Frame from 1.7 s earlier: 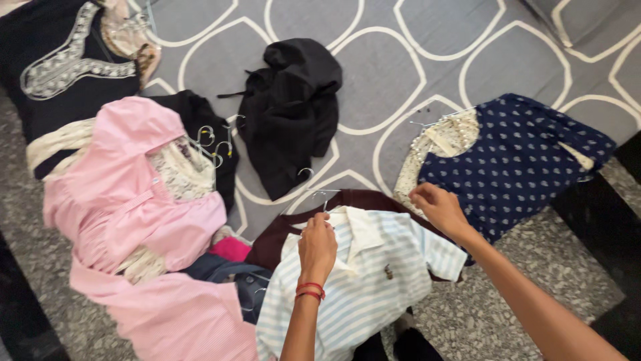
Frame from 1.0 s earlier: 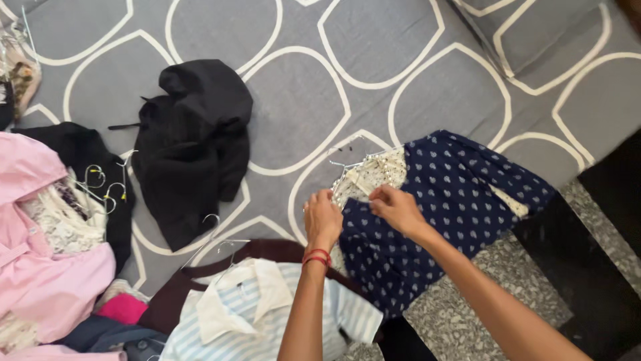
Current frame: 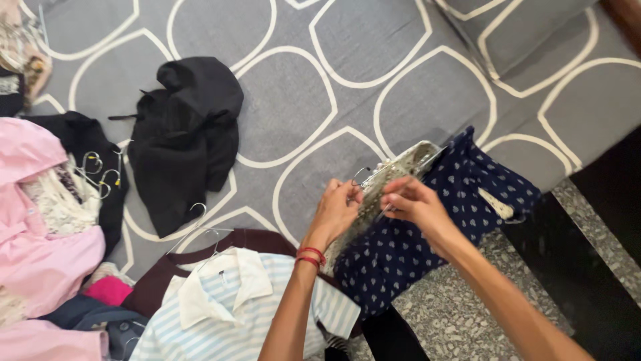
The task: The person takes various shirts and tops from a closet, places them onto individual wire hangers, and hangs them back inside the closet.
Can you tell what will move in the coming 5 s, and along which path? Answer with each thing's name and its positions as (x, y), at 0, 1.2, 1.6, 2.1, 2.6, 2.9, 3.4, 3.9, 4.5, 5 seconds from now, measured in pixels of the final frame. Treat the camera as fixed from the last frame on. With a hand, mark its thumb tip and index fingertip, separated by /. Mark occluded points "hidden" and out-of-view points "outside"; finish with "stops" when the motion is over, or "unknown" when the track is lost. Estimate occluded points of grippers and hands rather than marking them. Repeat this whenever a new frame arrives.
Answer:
navy patterned top on wire hanger: (436, 226) outside outside outside outside outside outside outside outside outside
cream speckled pearl-neck top on wire hanger: (379, 196) outside outside outside outside outside outside outside outside outside
left hand: (354, 202)/(357, 199) outside unknown

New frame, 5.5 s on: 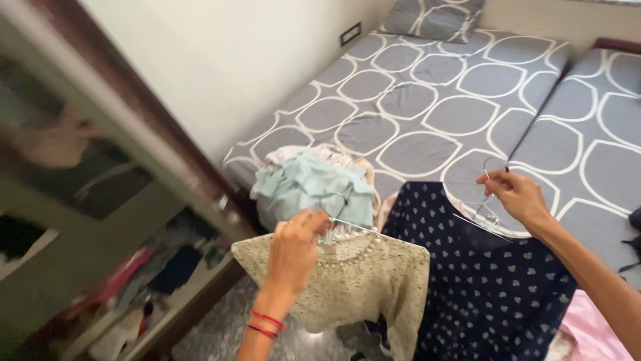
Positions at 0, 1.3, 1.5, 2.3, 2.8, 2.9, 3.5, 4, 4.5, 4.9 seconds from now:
navy patterned top on wire hanger: (486, 286) (452, 266) stops
cream speckled pearl-neck top on wire hanger: (351, 286) (312, 132) (310, 135) (309, 130) (309, 128) (310, 128) (310, 142) stops
mint green top: (312, 191) (312, 191) (312, 191) (312, 191) (326, 141) (324, 140) (336, 151) (348, 162) (352, 168) (345, 144)
wire hanger with yellow tip: hidden hidden hidden (349, 153) (350, 133) (345, 133) (349, 146) (349, 151) (336, 147) (331, 127)
left hand: (314, 232)/(327, 223) (289, 93)/(295, 91) (296, 101)/(302, 99) (312, 124)/(312, 129) (311, 124)/(311, 129) (312, 123)/(312, 128) (320, 127)/(320, 131) (324, 130)/(322, 134) stops
right hand: (489, 184)/(480, 182) (321, 109)/(317, 109) (326, 115)/(322, 114) (349, 160)/(352, 158) (349, 135)/(348, 137) (344, 133)/(344, 136) (351, 147)/(348, 148) (350, 152)/(349, 155) (337, 150)/(336, 150) (332, 125)/(327, 131)

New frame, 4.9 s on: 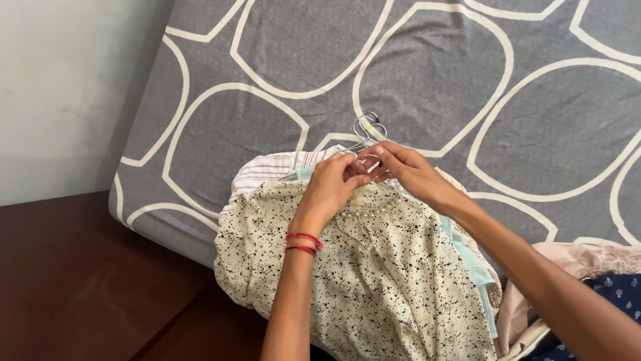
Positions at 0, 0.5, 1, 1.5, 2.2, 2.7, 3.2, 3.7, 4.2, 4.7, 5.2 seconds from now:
cream speckled pearl-neck top on wire hanger: (356, 271) (353, 279) (347, 287) (345, 276) (341, 276) (335, 280) (331, 280) (328, 272) (319, 266) stops
mint green top: (463, 251) (410, 213) (397, 206) (405, 211) (412, 210) (390, 220) (388, 221) (394, 213) (389, 209) (398, 215) (396, 213)
wire hanger with yellow tip: (371, 148) (372, 149) (384, 147) (407, 166) (467, 167) (445, 168) (432, 147) (383, 145) (373, 156) (339, 169) (326, 173)
left hand: (369, 178)/(361, 170) (364, 212)/(360, 214) (332, 203)/(326, 212) (321, 169)/(314, 178) (286, 163)/(290, 172) (290, 167)/(292, 173) (292, 170)/(297, 171) (298, 168)/(300, 168) (313, 154)/(326, 152) (290, 169)/(306, 169) (277, 172)/(290, 169)
right hand: (378, 149)/(361, 157) (398, 173)/(401, 161) (409, 159)/(410, 152) (404, 179)/(412, 178) (458, 168)/(468, 167) (434, 137)/(422, 162) (399, 130)/(389, 146) (340, 136)/(331, 146) (357, 147)/(354, 132) (436, 164)/(428, 170) (445, 175)/(445, 158)

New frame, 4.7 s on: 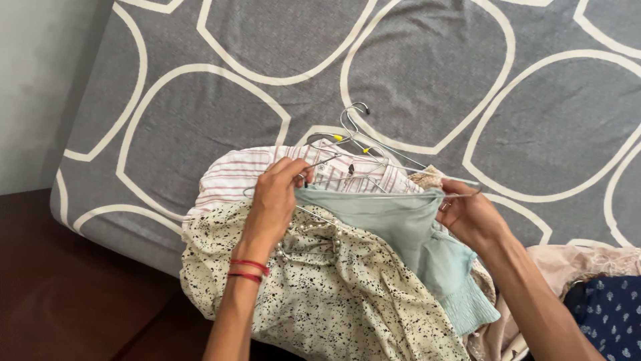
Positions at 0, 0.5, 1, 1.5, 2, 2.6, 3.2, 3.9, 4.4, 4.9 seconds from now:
cream speckled pearl-neck top on wire hanger: (325, 286) (325, 288) (324, 291) (318, 288) (321, 285) (338, 282) outside hidden hidden hidden
mint green top: (411, 231) (410, 228) (406, 225) (398, 220) (396, 213) (424, 224) outside hidden hidden hidden
wire hanger with yellow tip: (346, 178) (335, 184) (322, 179) (308, 173) (307, 182) (361, 180) (452, 287) hidden hidden hidden
left hand: (293, 177)/(312, 178) (279, 181)/(294, 177) (263, 191)/(276, 171) (251, 191)/(262, 157) (266, 191)/(288, 168) (338, 172)/(363, 169) (403, 293)/(434, 273) unknown
right hand: (447, 176)/(438, 182) (457, 188)/(455, 169) (451, 175)/(459, 157) (436, 160)/(444, 145) (430, 180)/(423, 172) (435, 201)/(435, 193) (544, 334)/(510, 311) unknown

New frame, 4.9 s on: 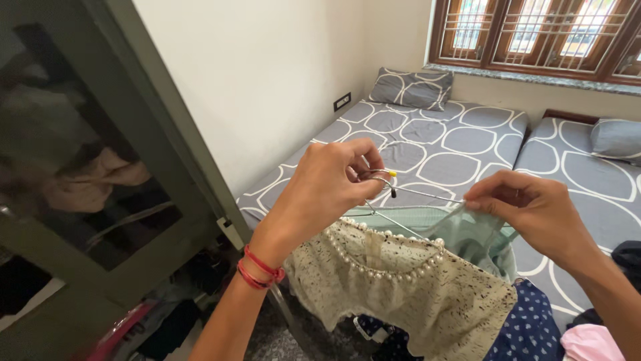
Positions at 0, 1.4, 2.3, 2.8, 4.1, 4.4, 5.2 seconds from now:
cream speckled pearl-neck top on wire hanger: (401, 296) outside outside outside outside outside outside
mint green top: (466, 241) outside outside outside outside outside outside
wire hanger with yellow tip: (401, 196) outside outside outside outside outside outside
left hand: (386, 180)/(379, 174) outside outside outside outside outside outside
right hand: (476, 205)/(471, 196) outside/(354, 344) outside outside outside outside outside

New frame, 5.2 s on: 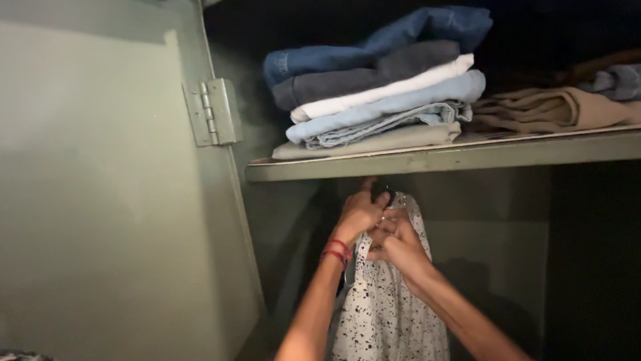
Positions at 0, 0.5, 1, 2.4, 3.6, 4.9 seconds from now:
cream speckled pearl-neck top on wire hanger: (389, 301) (402, 301) (397, 305) (375, 238) (361, 240) (381, 257)
mint green top: (343, 296) (347, 317) (341, 324) (335, 236) (342, 228) (342, 272)
wire hanger with yellow tip: (365, 235) (358, 249) hidden (341, 205) hidden (335, 226)
left hand: (388, 194)/(374, 177) (387, 201)/(380, 192) (369, 223)/(369, 230) (324, 248)/(319, 230) (334, 217)/(327, 220) (336, 215)/(328, 206)
right hand: (379, 239)/(379, 212) (374, 236)/(380, 216) (374, 244)/(378, 228) (380, 177)/(372, 177) (357, 155)/(344, 161) (378, 193)/(366, 195)

